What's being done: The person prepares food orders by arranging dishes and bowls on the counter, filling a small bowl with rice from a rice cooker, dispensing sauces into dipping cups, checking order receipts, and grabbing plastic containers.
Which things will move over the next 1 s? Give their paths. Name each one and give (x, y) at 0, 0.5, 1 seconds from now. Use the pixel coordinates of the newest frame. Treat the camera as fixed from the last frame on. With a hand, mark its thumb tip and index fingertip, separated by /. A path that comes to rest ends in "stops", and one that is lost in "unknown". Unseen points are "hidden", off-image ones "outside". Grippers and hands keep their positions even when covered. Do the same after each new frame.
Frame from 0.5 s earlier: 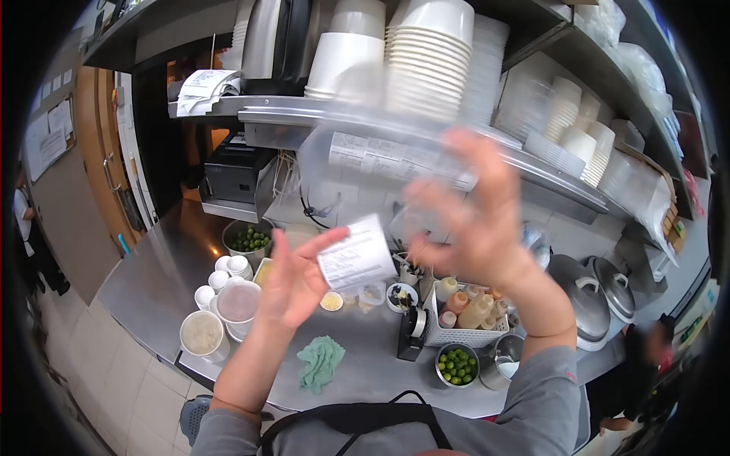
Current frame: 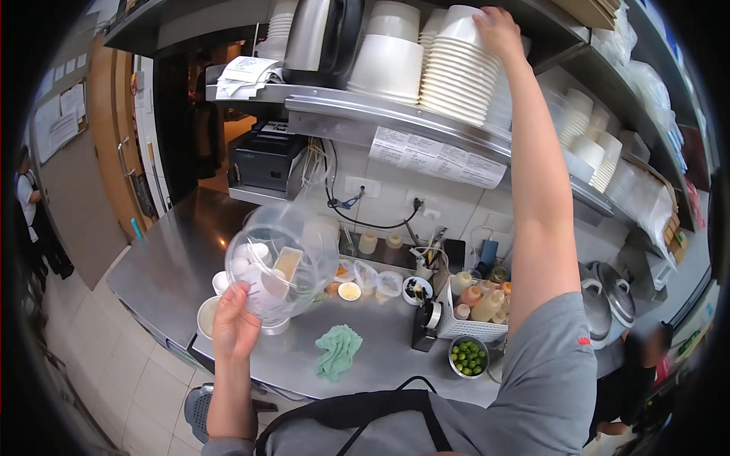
clear plastic container: (282, 260) (274, 278) (328, 305)
white paper order receipt: (263, 294) (261, 309) (311, 330)
stack of white paper bowls: (460, 66) (469, 62) (454, 101)
left hand: (237, 291)/(243, 283) (235, 302)/(242, 295) (302, 335)/(308, 329)
right hand: (485, 13)/(494, 5) outside (510, 52)/(518, 50)

